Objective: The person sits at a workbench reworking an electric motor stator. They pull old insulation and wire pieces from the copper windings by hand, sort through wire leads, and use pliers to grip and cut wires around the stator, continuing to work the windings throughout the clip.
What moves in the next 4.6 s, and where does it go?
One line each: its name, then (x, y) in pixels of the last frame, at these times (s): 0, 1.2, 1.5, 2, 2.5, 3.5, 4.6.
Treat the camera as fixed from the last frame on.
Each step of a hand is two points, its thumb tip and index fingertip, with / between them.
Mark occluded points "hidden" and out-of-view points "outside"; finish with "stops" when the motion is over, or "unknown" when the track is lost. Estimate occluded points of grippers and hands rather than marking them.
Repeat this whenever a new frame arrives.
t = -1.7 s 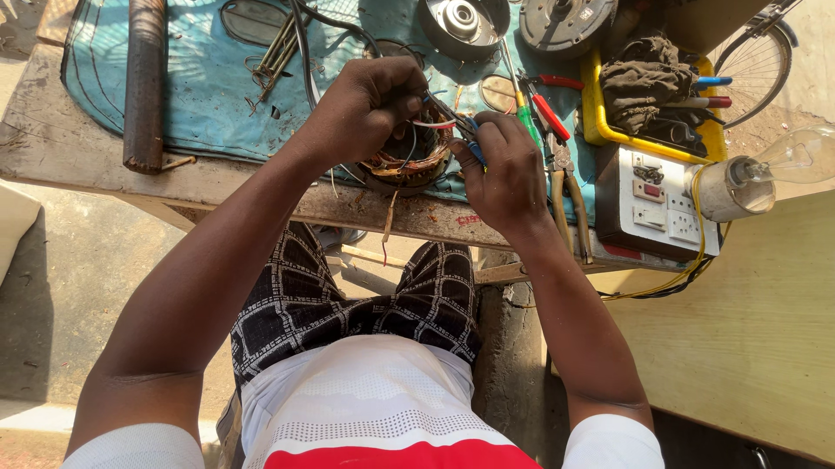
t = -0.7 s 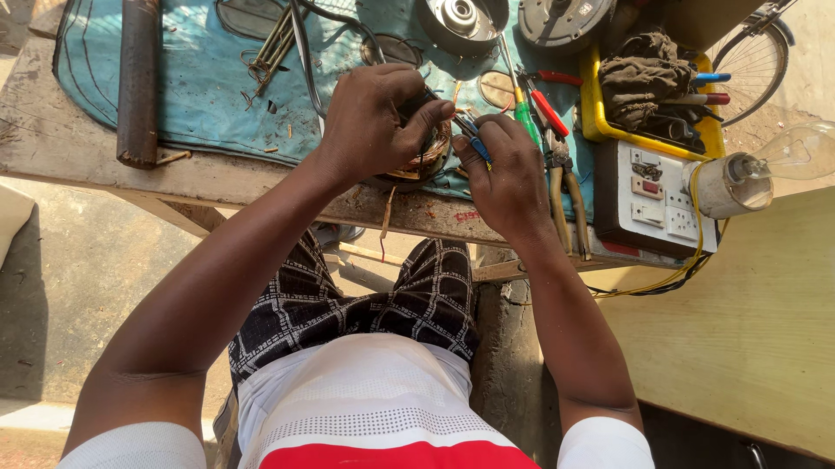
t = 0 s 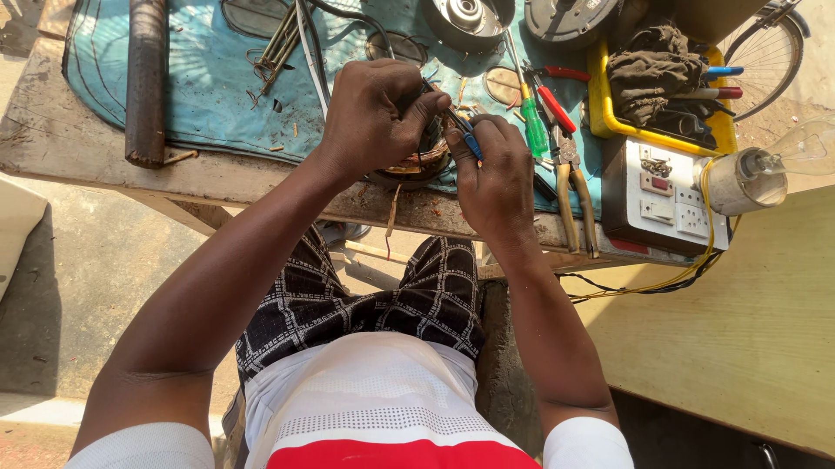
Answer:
blue-handled wire stripper: (466, 133) (459, 129) (459, 128) (458, 127) (464, 125) (480, 133) (495, 97)
left hand: (444, 98)/(405, 111) (440, 82)/(397, 106) (439, 81)/(394, 105) (439, 79)/(395, 105) (441, 75)/(404, 104) (426, 71)/(428, 65) (431, 79)/(432, 69)
right hand: (450, 131)/(466, 135) (441, 121)/(459, 127) (440, 119)/(458, 129) (440, 117)/(457, 126) (446, 113)/(466, 117) (462, 136)/(470, 140) (482, 121)/(507, 103)

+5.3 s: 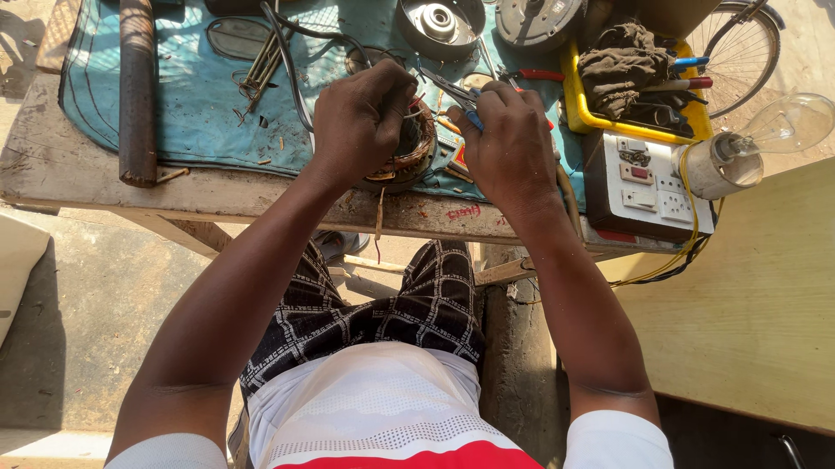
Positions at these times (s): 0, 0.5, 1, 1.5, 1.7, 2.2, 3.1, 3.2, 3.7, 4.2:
blue-handled wire stripper: (467, 107) (462, 103) (522, 90) (509, 100) stops
left hand: (410, 89)/(406, 90) (408, 82)/(402, 86) (409, 84)/(405, 85) (410, 96)/(406, 94) (413, 97)/(412, 96) (416, 95)/(408, 99) (420, 100)/(412, 102) (418, 100)/(410, 103) (415, 103)/(410, 107) (422, 110)/(409, 109)
right hand: (452, 113)/(479, 113) (445, 105)/(470, 122) (502, 98)/(527, 109) (427, 76)/(418, 74) (427, 70)/(417, 79) (438, 54)/(431, 66) (524, 40)/(553, 30) (492, 66)/(515, 40) (432, 100)/(437, 94) (450, 83)/(452, 106)

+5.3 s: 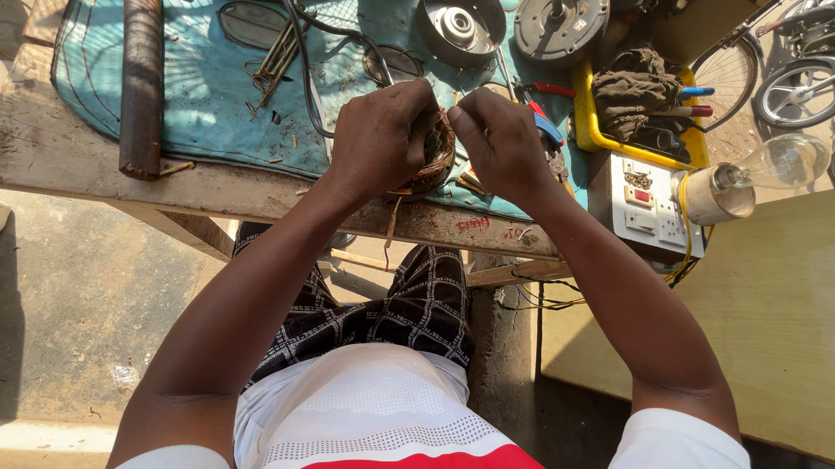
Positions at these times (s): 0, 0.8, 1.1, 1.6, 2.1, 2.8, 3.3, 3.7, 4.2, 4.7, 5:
right hand: (454, 111)/(461, 116) (461, 111)/(471, 107) (458, 120)/(463, 120) (456, 116)/(462, 127) (443, 107)/(447, 111) (437, 108)/(438, 107) (465, 99)/(455, 113) (441, 121)/(437, 109) (437, 114)/(450, 123) (459, 128)/(457, 114) (449, 109)/(458, 120)

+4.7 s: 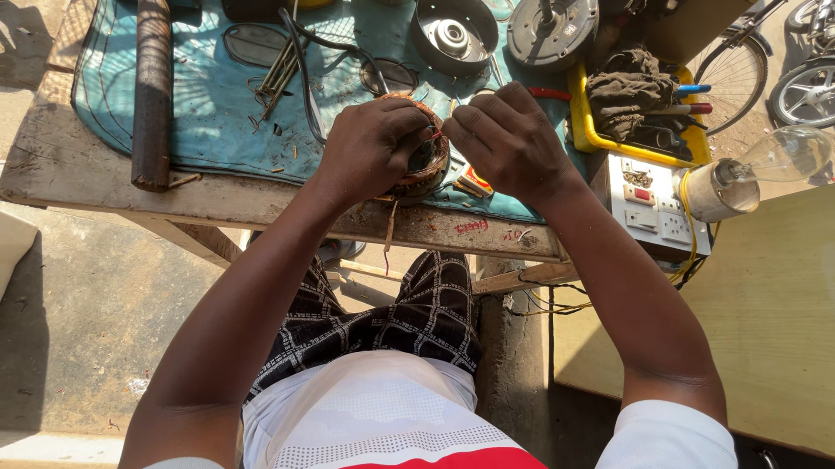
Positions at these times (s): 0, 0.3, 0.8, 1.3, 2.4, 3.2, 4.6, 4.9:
red-handled cutting pliers: (548, 95) (548, 95) (548, 95) (548, 95) (548, 95) (548, 95) (530, 110) (559, 91)
left hand: (426, 133)/(428, 128) (424, 133)/(427, 127) (424, 134)/(426, 130) (422, 133)/(427, 127) (422, 132)/(424, 129) (417, 128)/(419, 123) stops
right hand: (457, 135)/(454, 122) (448, 117)/(457, 128) (447, 135)/(450, 125) (441, 142)/(445, 120) (432, 125)/(436, 123) (574, 104)/(568, 115) (529, 135)/(535, 87) (540, 113)/(548, 90)

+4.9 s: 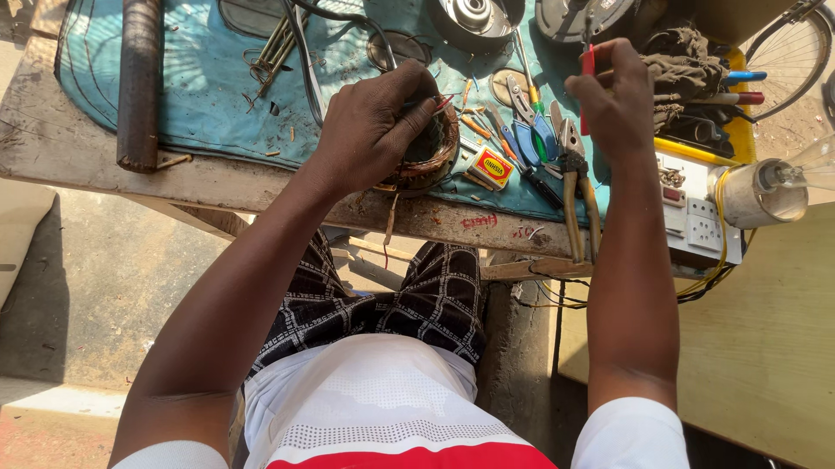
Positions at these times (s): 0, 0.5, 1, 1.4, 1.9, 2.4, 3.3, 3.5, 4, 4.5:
red-handled cutting pliers: (588, 72) (478, 149) (466, 143) (464, 137) (463, 136) (461, 134) (463, 130) (510, 100) (527, 105) (529, 120)
left hand: (432, 102)/(428, 99) (444, 101)/(439, 92) (443, 105)/(443, 95) (442, 107)/(446, 96) (443, 105)/(445, 95) (440, 101)/(439, 96) (439, 98)/(439, 95) (438, 97)/(435, 93) (391, 60)/(413, 48) (173, 155)/(234, 85)
right hand: (566, 94)/(577, 69) (477, 173)/(479, 122) (464, 162)/(465, 117) (461, 161)/(468, 132) (457, 154)/(469, 136) (460, 154)/(467, 129) (465, 147)/(471, 128) (492, 132)/(494, 117) (505, 124)/(536, 82) (576, 216)/(586, 210)

